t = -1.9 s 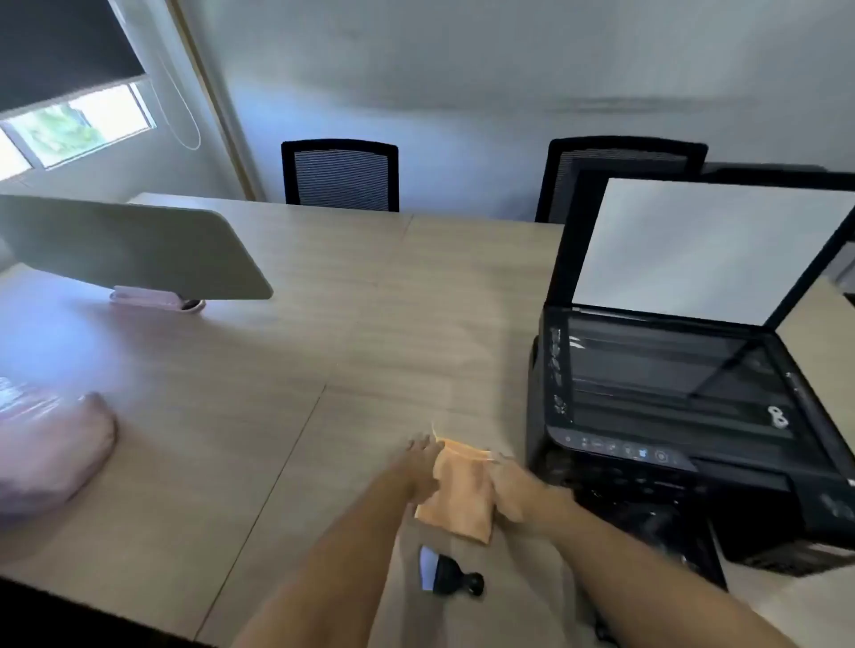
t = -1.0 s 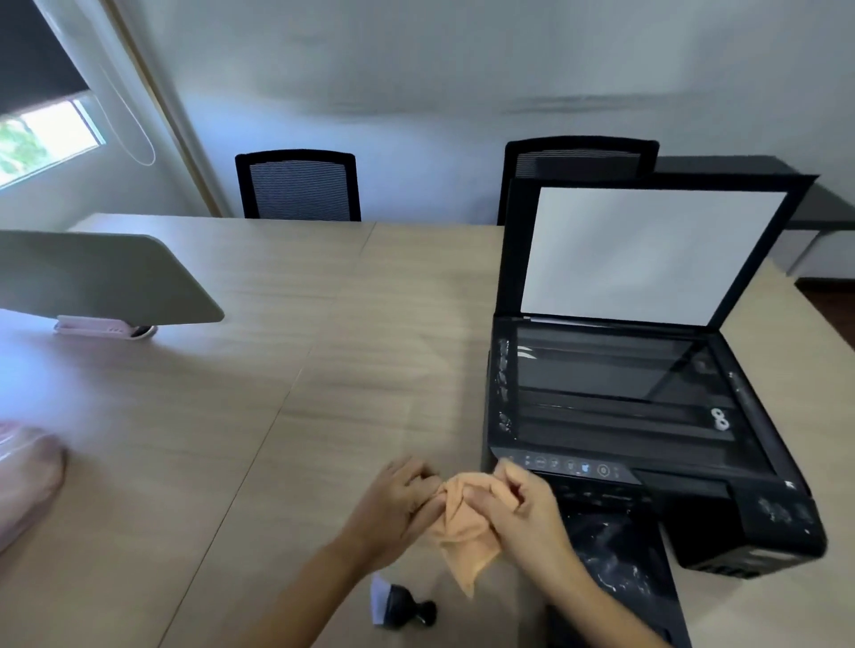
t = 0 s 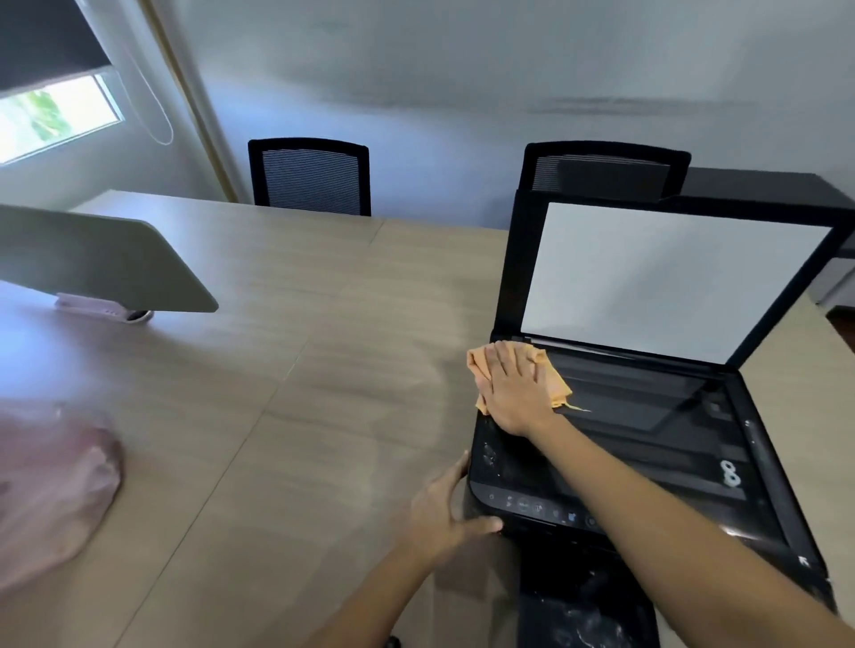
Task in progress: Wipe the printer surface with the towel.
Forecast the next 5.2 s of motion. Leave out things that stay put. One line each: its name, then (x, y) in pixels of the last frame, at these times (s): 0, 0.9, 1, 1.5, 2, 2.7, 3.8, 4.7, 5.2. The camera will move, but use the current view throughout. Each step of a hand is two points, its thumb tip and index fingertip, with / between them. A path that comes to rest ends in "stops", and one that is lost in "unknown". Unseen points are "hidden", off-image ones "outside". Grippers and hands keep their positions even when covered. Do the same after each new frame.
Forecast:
orange towel: (521, 374) (521, 372) (519, 374) (511, 424) (469, 461) (569, 489) (729, 544) (724, 551) (770, 556)
left hand: (504, 524)/(474, 453) (502, 524)/(474, 456) (502, 522)/(473, 455) (501, 521)/(475, 457) (491, 526)/(470, 466) (489, 520)/(469, 463) (498, 517)/(483, 469) (500, 513)/(484, 461) (556, 530)/(491, 431)
right hand: (481, 375)/(491, 348) (484, 370)/(490, 342) (480, 372)/(488, 344) (529, 399)/(506, 369) (473, 437)/(477, 435) (521, 496)/(491, 463) (703, 574)/(663, 511) (684, 569)/(653, 511) (773, 539)/(765, 496)

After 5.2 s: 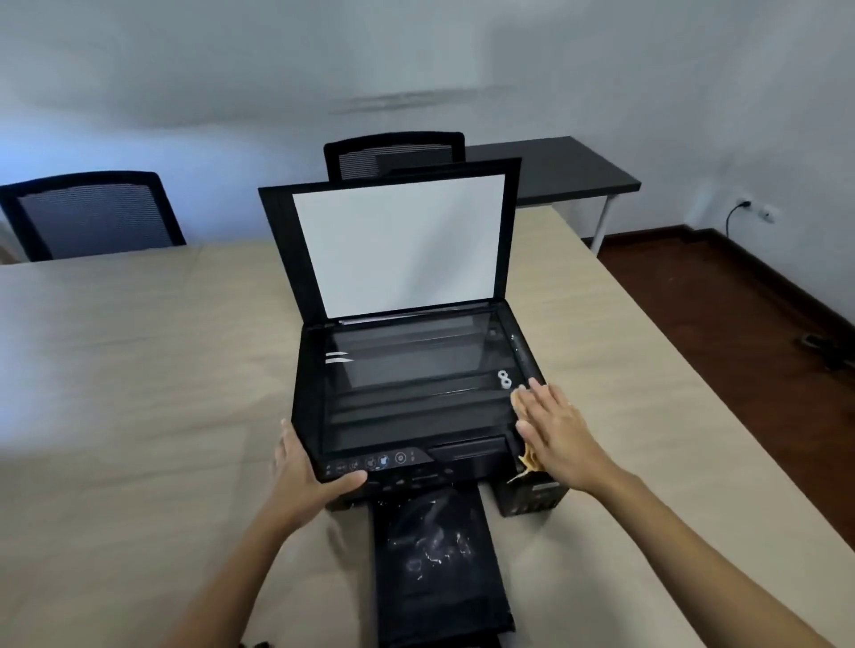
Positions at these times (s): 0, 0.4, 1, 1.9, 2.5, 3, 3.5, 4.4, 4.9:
orange towel: (526, 428) (501, 359) (504, 314) (560, 428) (548, 404) (511, 434) (489, 432) (488, 431) (490, 417)
right hand: (521, 414)/(520, 385) (503, 349)/(501, 322) (495, 330)/(495, 314) (561, 433)/(538, 403) (524, 429)/(519, 398) (454, 464)/(446, 424) (445, 464)/(420, 443) (439, 444)/(427, 415) (453, 412)/(442, 374)

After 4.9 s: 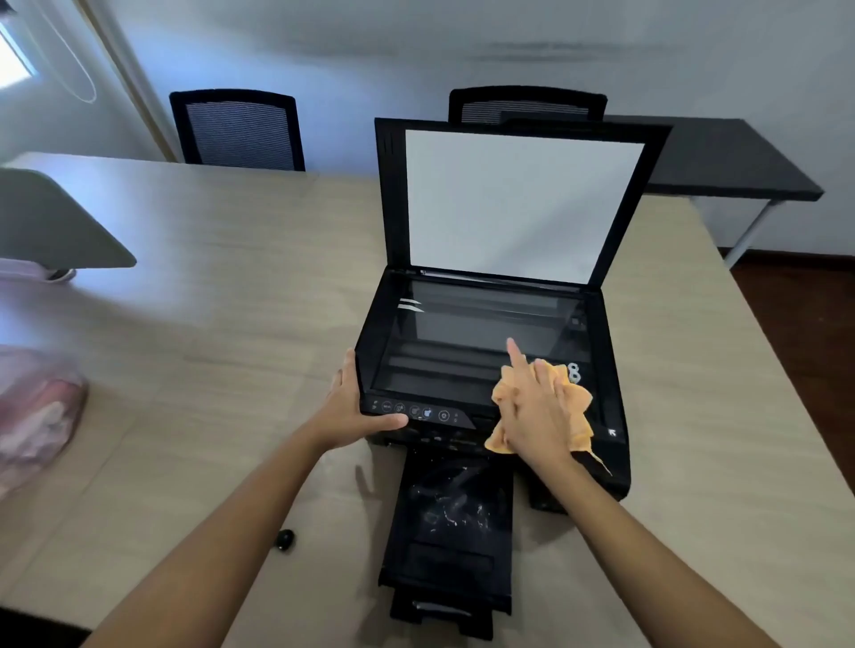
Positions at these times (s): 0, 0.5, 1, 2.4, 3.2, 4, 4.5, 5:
orange towel: (548, 408) (529, 415) (550, 425) (612, 434) (410, 321) (400, 368) (288, 452) (340, 441)
left hand: (411, 420)/(363, 344) (410, 419)/(363, 345) (410, 421)/(359, 346) (407, 420)/(361, 345) (319, 391)/(351, 380) (313, 385)/(353, 381) (263, 381)/(322, 397) (295, 405)/(330, 394)
right hand: (510, 390)/(509, 349) (480, 435)/(476, 420) (503, 399)/(500, 402) (583, 434)/(568, 404) (385, 310)/(374, 301) (370, 367)/(356, 351) (279, 413)/(259, 402) (620, 405)/(618, 389)

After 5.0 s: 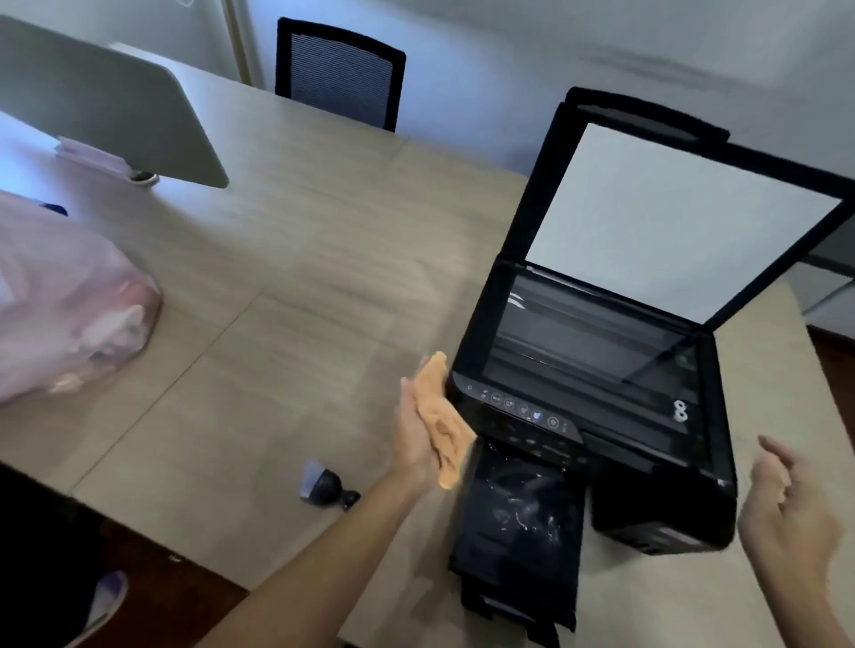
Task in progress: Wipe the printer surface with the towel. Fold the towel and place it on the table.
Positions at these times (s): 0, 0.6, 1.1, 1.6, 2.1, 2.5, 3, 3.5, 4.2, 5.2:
orange towel: (442, 421) (450, 406) (548, 450) (457, 406) (454, 406) (579, 457) (648, 520) (645, 513) (612, 535) (673, 541)
left hand: (412, 376)/(431, 371) (446, 370)/(449, 353) (529, 426)/(493, 430) (460, 372)/(446, 350) (447, 368)/(448, 349) (557, 428)/(520, 441) (632, 489)/(632, 496) (665, 518)/(651, 478) (641, 509)/(617, 490) (665, 479)/(682, 495)
right hand: (768, 460)/(759, 442) (711, 458)/(719, 429) (718, 458)/(725, 430) (721, 459)/(725, 427) (726, 458)/(728, 430) (734, 458)/(734, 430) (731, 460)/(734, 431) (725, 458)/(731, 432) (728, 458)/(729, 434) (734, 458)/(731, 432)

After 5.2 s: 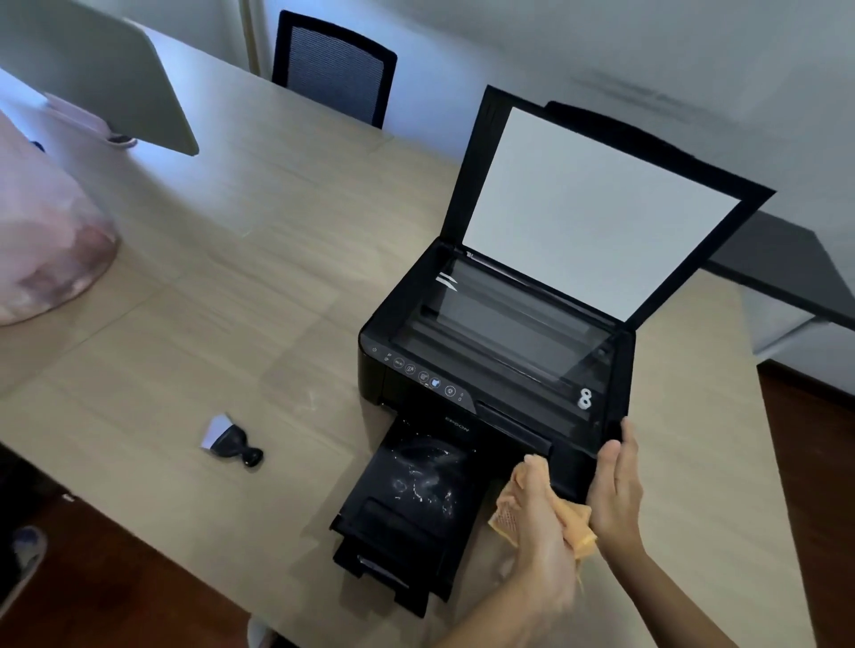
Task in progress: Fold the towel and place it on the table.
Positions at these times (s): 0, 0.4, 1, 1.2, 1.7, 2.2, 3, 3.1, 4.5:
orange towel: (541, 514) (472, 463) (287, 367) (275, 337) (243, 327) (238, 315) (276, 362) (272, 362) (277, 372)
left hand: (540, 451)/(562, 473) (445, 425)/(455, 417) (262, 305)/(277, 326) (273, 332)/(286, 301) (245, 311)/(251, 315) (179, 265)/(175, 246) (189, 375)/(193, 357) (193, 369)/(200, 358) (247, 385)/(275, 350)
right hand: (615, 441)/(624, 421) (548, 464)/(553, 422) (328, 360)/(320, 359) (289, 312)/(289, 330) (270, 275)/(286, 311) (305, 285)/(299, 294) (331, 407)/(337, 402) (342, 416)/(348, 392) (306, 390)/(310, 357)

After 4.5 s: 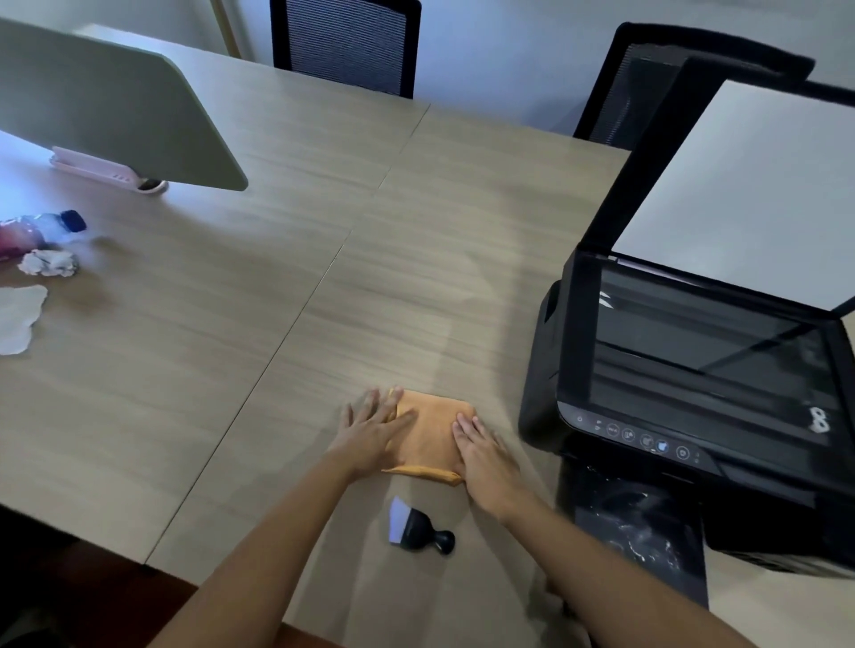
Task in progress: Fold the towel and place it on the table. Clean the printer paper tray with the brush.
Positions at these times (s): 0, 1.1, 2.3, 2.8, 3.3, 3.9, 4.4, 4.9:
orange towel: (429, 434) (451, 439) stops
small black brush with pale bristles: (418, 529) (680, 570) (737, 571) (616, 480) (702, 509) (717, 527) (716, 550) (673, 539)
left hand: (403, 457)/(415, 408) (530, 550)/(535, 569) (571, 584)/(579, 615) (571, 587)/(582, 609) (571, 594)/(582, 610) (571, 600)/(584, 617) stops
right hand: (468, 450)/(458, 410) (696, 596)/(699, 587) (774, 581)/(766, 585) (638, 499)/(632, 495) (721, 524)/(717, 528) (736, 540)/(733, 549) (742, 563)/(736, 579) (706, 556)/(697, 561)

